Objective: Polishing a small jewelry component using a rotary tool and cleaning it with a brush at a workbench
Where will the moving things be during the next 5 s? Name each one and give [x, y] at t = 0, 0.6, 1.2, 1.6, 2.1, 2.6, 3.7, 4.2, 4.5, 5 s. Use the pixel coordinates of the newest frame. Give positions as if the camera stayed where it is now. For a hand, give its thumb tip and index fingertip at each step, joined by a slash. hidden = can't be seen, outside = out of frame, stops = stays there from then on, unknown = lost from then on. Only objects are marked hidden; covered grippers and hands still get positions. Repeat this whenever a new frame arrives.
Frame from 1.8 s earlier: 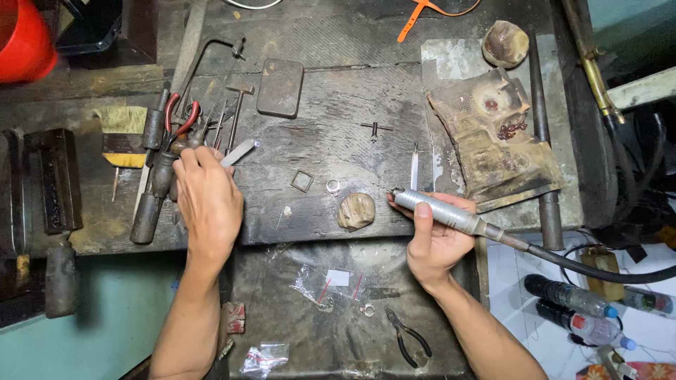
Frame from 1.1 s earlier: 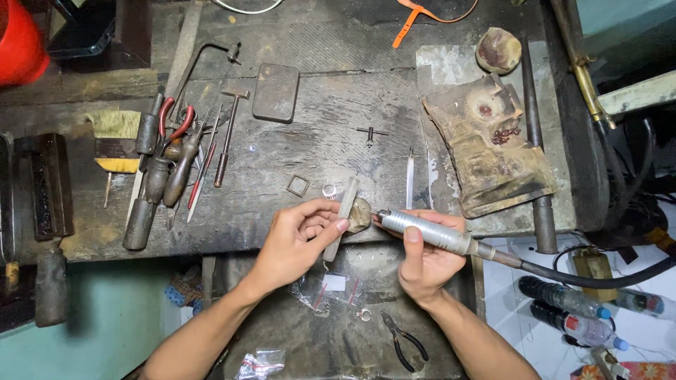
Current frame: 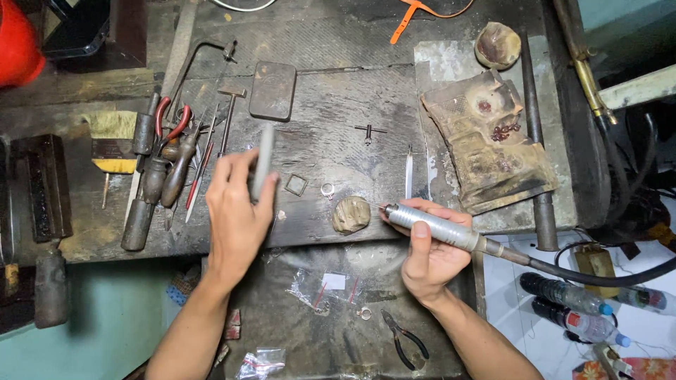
silver rotary tool handpiece: [439, 229] [438, 225] [427, 221] [426, 214] [426, 214] [425, 214] [443, 229] [449, 228] [453, 225] [455, 223]
white wax stick: [262, 164] [243, 157] stops
small silver ring: [327, 190] [351, 198] [354, 198] [355, 199] [356, 199] [356, 199] [350, 200] [352, 200] [356, 199] [345, 183]
left hand: [271, 173]/[259, 151] [344, 199]/[355, 190] [350, 205]/[354, 195] [353, 206]/[356, 197] [352, 205]/[355, 198] [353, 205]/[356, 198] [338, 195]/[343, 188] [347, 205]/[350, 192] [351, 202]/[354, 194] [339, 185]/[339, 176]
right hand: [418, 221]/[432, 214] [424, 216]/[426, 209] [408, 212]/[416, 210] [392, 204]/[406, 199] [384, 202]/[397, 197] [381, 202]/[394, 198] [409, 214]/[416, 209] [421, 213]/[425, 209] [426, 213]/[430, 207] [431, 210]/[433, 205]

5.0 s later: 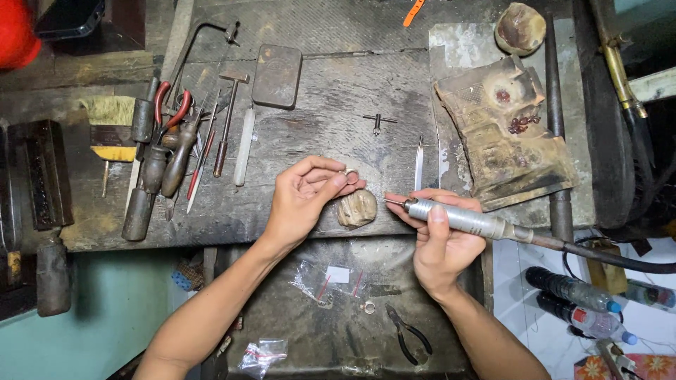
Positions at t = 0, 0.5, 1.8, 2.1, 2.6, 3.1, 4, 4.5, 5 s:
silver rotary tool handpiece: [466, 221] [462, 220] [459, 204] [453, 200] [445, 211] [439, 215] stops
small silver ring: [351, 176] [350, 181] [347, 183] [350, 185] [357, 192] stops
left hand: [344, 178]/[345, 169] [344, 177]/[350, 170] [338, 180]/[348, 170] [347, 195]/[348, 172] [350, 197]/[360, 187] [352, 198]/[357, 194] stops
right hand: [441, 207]/[443, 201] [439, 207]/[440, 202] [458, 200]/[461, 192] [446, 197]/[444, 186] [428, 204]/[431, 194] [415, 207]/[429, 202] stops

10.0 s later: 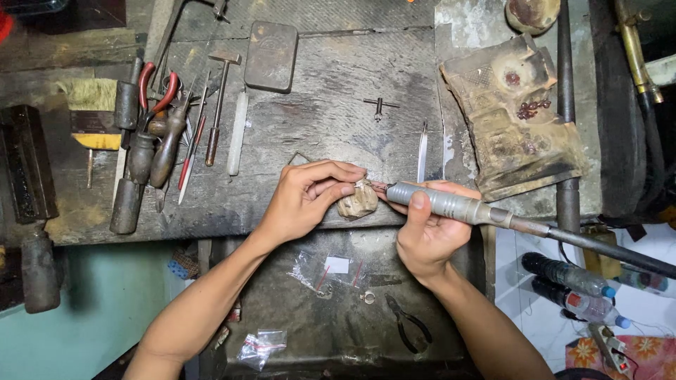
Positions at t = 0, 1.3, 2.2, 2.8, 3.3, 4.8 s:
silver rotary tool handpiece: [444, 204] [442, 203] [442, 203] [442, 204] [438, 201] [458, 209]
right hand: [426, 191]/[437, 188] [407, 190]/[407, 180] [407, 190]/[405, 179] [403, 189]/[404, 179] [397, 189]/[402, 181] [424, 203]/[457, 183]

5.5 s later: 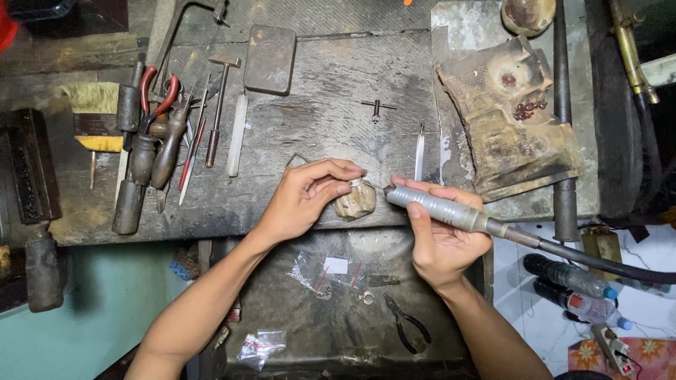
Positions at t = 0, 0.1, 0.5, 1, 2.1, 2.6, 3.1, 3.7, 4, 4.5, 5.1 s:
silver rotary tool handpiece: [443, 210] [440, 208] [439, 204] [436, 202] [464, 203] [451, 207] [436, 206] [433, 206] [433, 206] [434, 198] [436, 202]
right hand: [407, 201]/[432, 195] [403, 200]/[431, 194] [400, 198]/[423, 187] [394, 197]/[412, 185] [441, 197]/[481, 188] [425, 199]/[441, 190] [414, 194]/[429, 191] [396, 196]/[420, 191] [395, 197]/[417, 190] [393, 192]/[412, 184] [397, 192]/[413, 184]

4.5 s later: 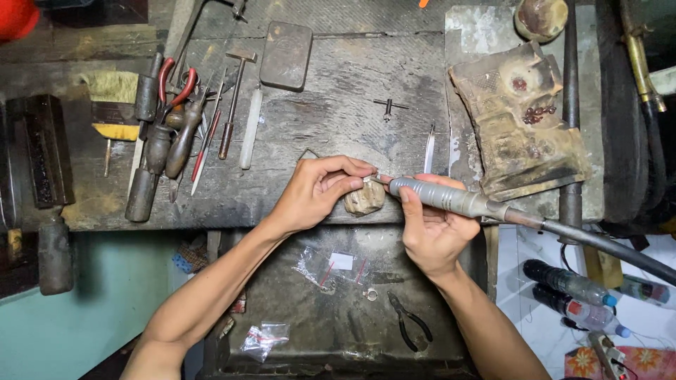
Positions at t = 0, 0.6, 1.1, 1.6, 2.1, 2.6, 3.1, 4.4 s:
silver rotary tool handpiece: [443, 196] [445, 200] [445, 205] [441, 199] [441, 199] [450, 210] [444, 205] [438, 203]
right hand: [402, 189]/[421, 181] [407, 189]/[422, 182] [411, 193]/[430, 190] [400, 189]/[418, 183] [397, 187]/[413, 180] [413, 197]/[432, 193] [405, 192]/[424, 188] [394, 189]/[410, 185]

